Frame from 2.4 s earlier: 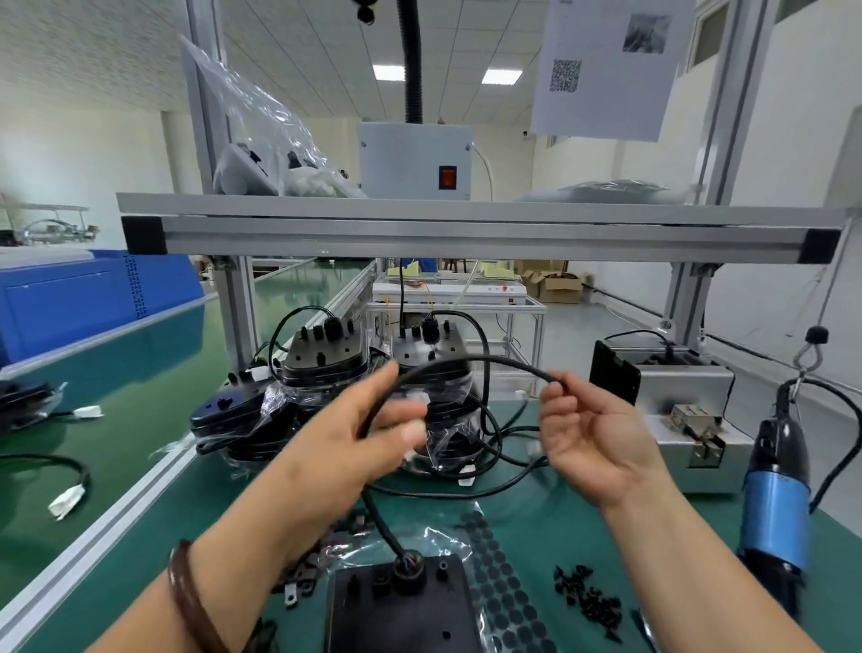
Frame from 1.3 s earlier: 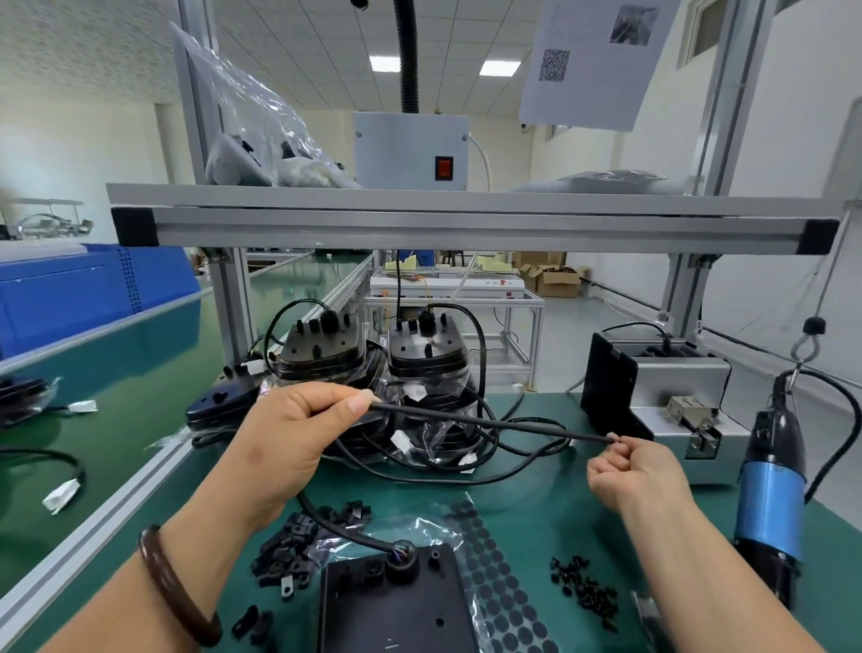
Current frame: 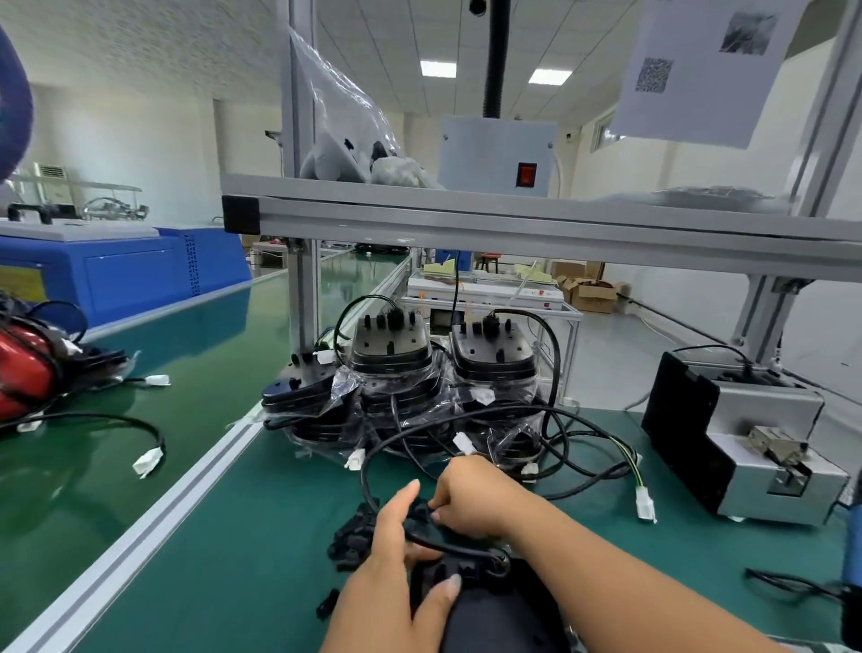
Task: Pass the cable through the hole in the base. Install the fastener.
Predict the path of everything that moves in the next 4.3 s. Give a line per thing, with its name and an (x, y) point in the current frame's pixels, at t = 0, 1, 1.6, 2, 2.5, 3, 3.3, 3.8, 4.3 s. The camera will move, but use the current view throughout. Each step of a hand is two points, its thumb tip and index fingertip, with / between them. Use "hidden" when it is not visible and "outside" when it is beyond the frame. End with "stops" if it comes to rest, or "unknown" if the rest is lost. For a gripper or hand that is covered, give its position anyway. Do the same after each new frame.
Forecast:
black cable with white connector: (451, 419) (471, 415) (473, 419) (468, 422) (466, 421) (466, 424) (471, 423) (477, 433) (489, 430)
black oval plastic base: (492, 619) outside stops
small black cable clamp: hidden (470, 500) (475, 530) (471, 546) (471, 545) (474, 544) (474, 554) (486, 571) (489, 570)
left hand: (462, 579)/(424, 480) (463, 494)/(467, 513) (463, 558)/(471, 559) (466, 557)/(468, 568) (467, 553)/(474, 555) (468, 549)/(476, 553) (468, 549)/(476, 556) (503, 609)/(493, 546) (505, 598)/(502, 557)
right hand: (434, 503)/(432, 505) (467, 481)/(462, 489) (467, 519)/(469, 521) (461, 533)/(465, 538) (465, 530)/(470, 537) (467, 526)/(470, 537) (469, 541)/(475, 547) (472, 539)/(479, 538) (640, 513)/(644, 526)

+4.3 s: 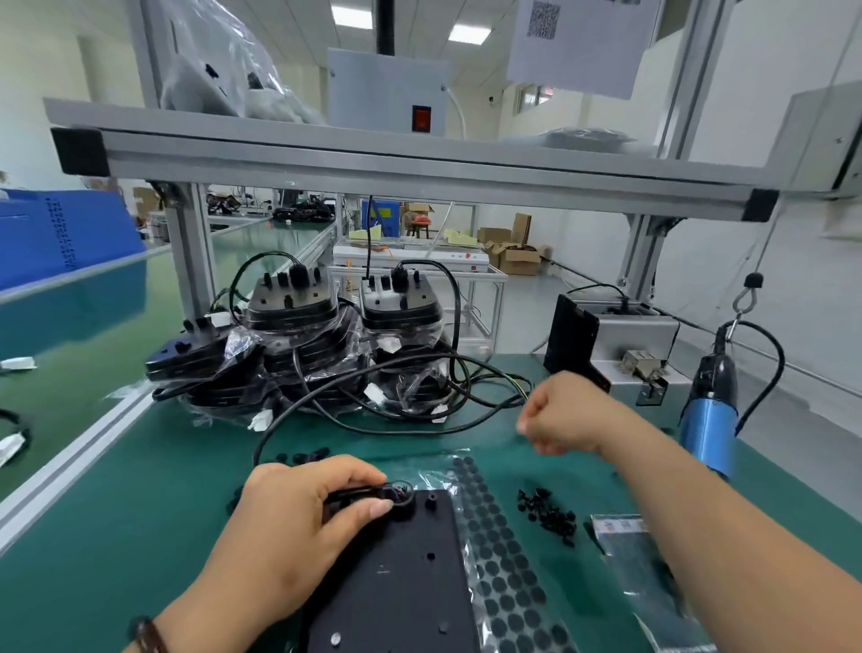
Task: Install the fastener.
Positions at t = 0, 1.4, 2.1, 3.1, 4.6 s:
black cable with white connector: (377, 366) (361, 379) (357, 379) (353, 387) (371, 398)
small black screw: hidden (381, 494) (371, 514) (375, 504) (380, 488)
left hand: (391, 515)/(394, 482) (375, 518)/(378, 504) (373, 518)/(361, 473) (372, 515)/(372, 477) (377, 499)/(377, 465)
right hand: (528, 432)/(529, 442) (385, 485)/(380, 493) (378, 517)/(372, 520) (388, 501)/(380, 505) (387, 489)/(382, 488)

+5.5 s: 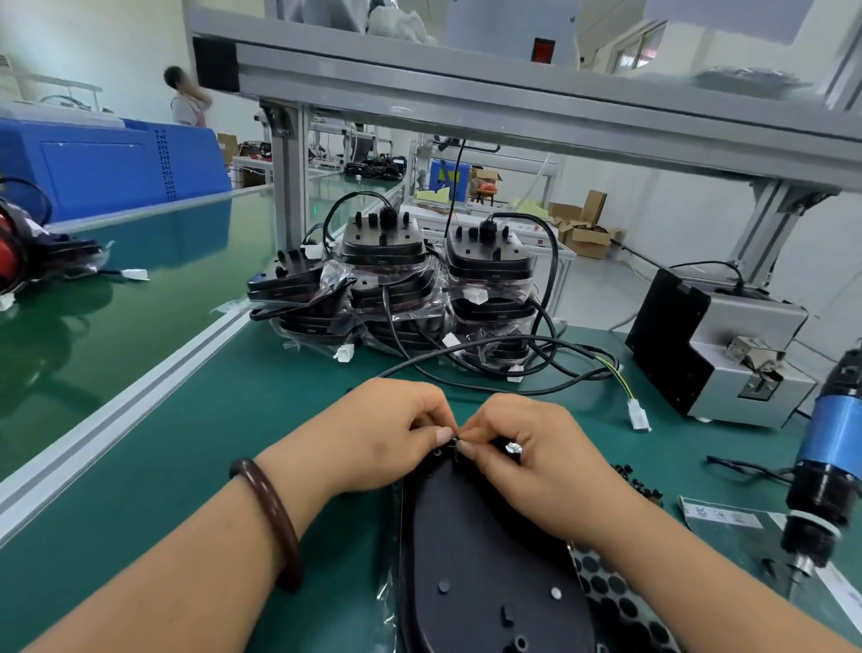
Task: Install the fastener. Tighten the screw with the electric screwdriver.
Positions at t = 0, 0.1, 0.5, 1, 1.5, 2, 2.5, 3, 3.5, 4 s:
black cable with white connector: (465, 345) (463, 348) (469, 345) (458, 349) (466, 343) (478, 348) (511, 350) (509, 350) (499, 348) (455, 354)
small black cable clamp: (453, 446) (457, 449) (461, 456) (454, 452) (469, 450) (474, 453) (480, 453) (480, 454) (471, 455) (468, 454)
blue and black electric screwdriver: (835, 438) (835, 438) (835, 438) (835, 438) (835, 438) (835, 438) (828, 438) (822, 431) (812, 327) (585, 274)
left hand: (453, 429)/(459, 434) (457, 424)/(458, 430) (464, 430)/(466, 426) (458, 429)/(457, 433) (479, 465)/(484, 436) (478, 470)/(472, 451) (497, 474)/(480, 442) (484, 480)/(479, 442) (477, 476)/(482, 451) (478, 470)/(465, 453)
right hand: (462, 442)/(467, 452) (464, 439)/(466, 446) (465, 441)/(460, 446) (472, 450)/(470, 462) (483, 459)/(483, 477) (593, 333)/(569, 360) outside (779, 396)/(802, 420) (753, 281)/(768, 301) (534, 237)/(551, 224)

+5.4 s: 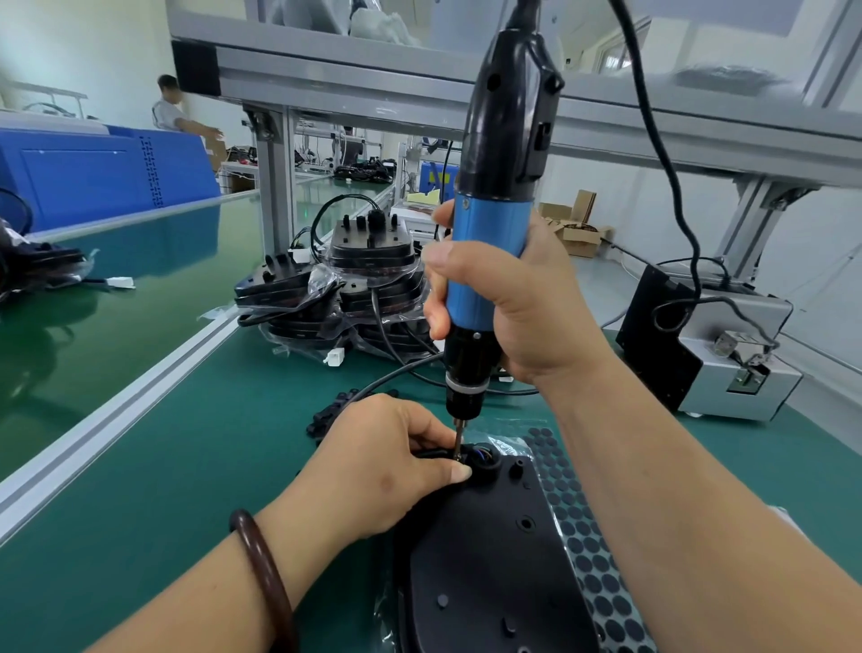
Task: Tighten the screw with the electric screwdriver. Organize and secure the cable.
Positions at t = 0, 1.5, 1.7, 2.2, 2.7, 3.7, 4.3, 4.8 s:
black cable with white connector: (418, 364) (419, 365) (419, 365) (427, 369) (489, 349) (507, 355) stops
black oval plastic base: (488, 559) (487, 561) (486, 560) (463, 564) (504, 546) stops
small black cable clamp: (458, 458) (456, 462) (455, 461) (463, 469) (462, 467) (444, 470) hidden hidden
blue and black electric screwdriver: (486, 263) (494, 268) (495, 269) (500, 268) (723, 279) (749, 377) (771, 381) (780, 382)
left hand: (473, 467)/(462, 449) (469, 473)/(463, 442) (469, 474)/(463, 443) (473, 479)/(475, 455) (488, 485)/(506, 453) (527, 419)/(530, 414) (585, 499)/(554, 448) (579, 497)/(563, 438)
right hand: (422, 255)/(435, 217) (431, 266)/(449, 246) (431, 268)/(443, 233) (439, 265)/(450, 239) (665, 237)/(683, 246) (721, 330)/(722, 347) (768, 333)/(784, 400) (771, 340)/(790, 410)

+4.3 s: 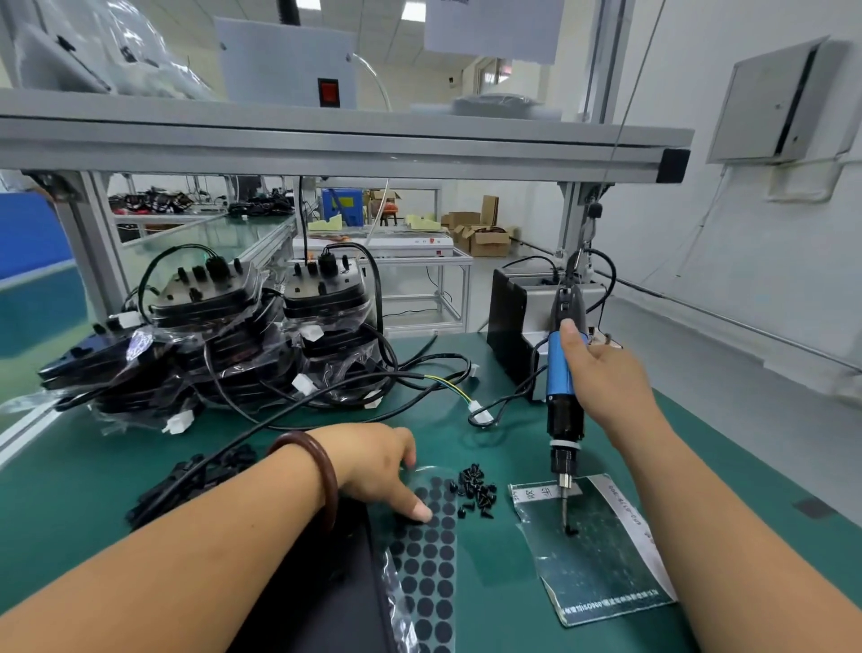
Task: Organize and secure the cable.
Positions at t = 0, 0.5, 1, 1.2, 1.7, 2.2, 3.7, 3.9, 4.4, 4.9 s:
blue and black electric screwdriver: (564, 366) (571, 366) (588, 371) (599, 372) (609, 374) stops
left hand: (432, 514)/(412, 466) (427, 512)/(420, 454) (431, 496)/(432, 484) (417, 472)/(404, 479) (410, 463)/(395, 469) (414, 464)/(411, 471) (420, 456)/(422, 449) (422, 457)/(417, 454) (421, 457)/(423, 449) (424, 458)/(426, 437)
right hand: (565, 321)/(589, 377) (568, 327)/(594, 386) (581, 327)/(610, 396) (587, 323)/(622, 370) (413, 445)/(406, 438) (420, 446)/(422, 449) (433, 442)/(429, 449) (423, 451)/(420, 456) (425, 454)/(421, 463) (434, 439)/(430, 449)

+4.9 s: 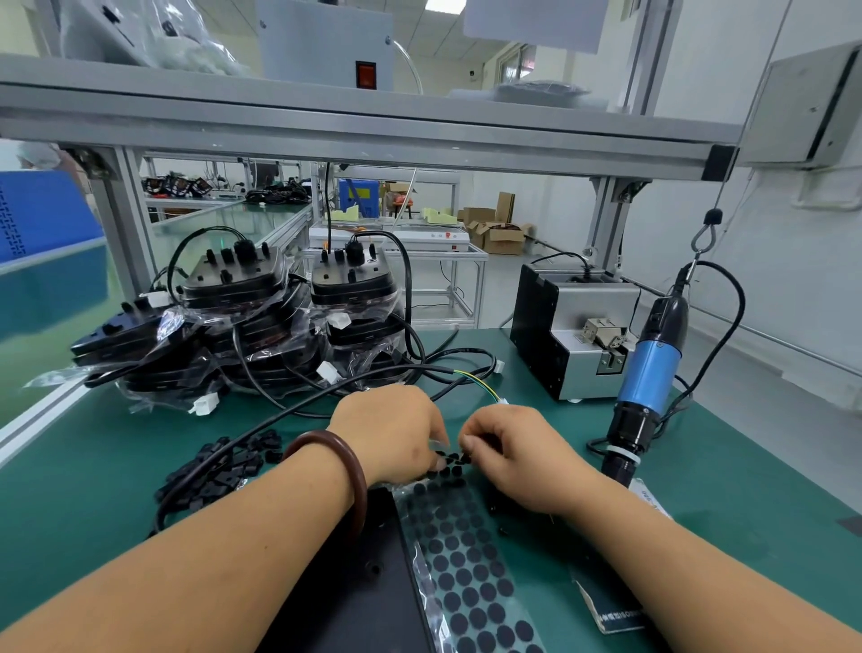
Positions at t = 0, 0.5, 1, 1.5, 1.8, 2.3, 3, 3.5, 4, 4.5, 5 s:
clear sheet of round black stickers: (459, 552) (459, 554) (459, 552) outside stops
round black sticker: hidden hidden hidden (472, 398) (454, 399) (437, 395) (383, 538) (375, 571) (375, 564) (364, 577) hidden
left hand: (453, 453)/(454, 431) (446, 449)/(447, 448) (457, 461)/(461, 422) (439, 417)/(455, 371) (426, 410)/(438, 368) (409, 402)/(436, 377) (325, 480)/(344, 447) (313, 574)/(316, 545) (311, 582)/(311, 560) (310, 596)/(315, 604) (303, 610)/(357, 582)
right hand: (463, 434)/(459, 444) (454, 444)/(451, 453) (462, 435)/(462, 448) (474, 398)/(470, 411) (462, 402)/(451, 407) (442, 388)/(433, 401) (380, 533)/(388, 548) (364, 569)/(368, 574) (370, 551)/(384, 567) (378, 555)/(388, 563) (367, 513)/(390, 557)

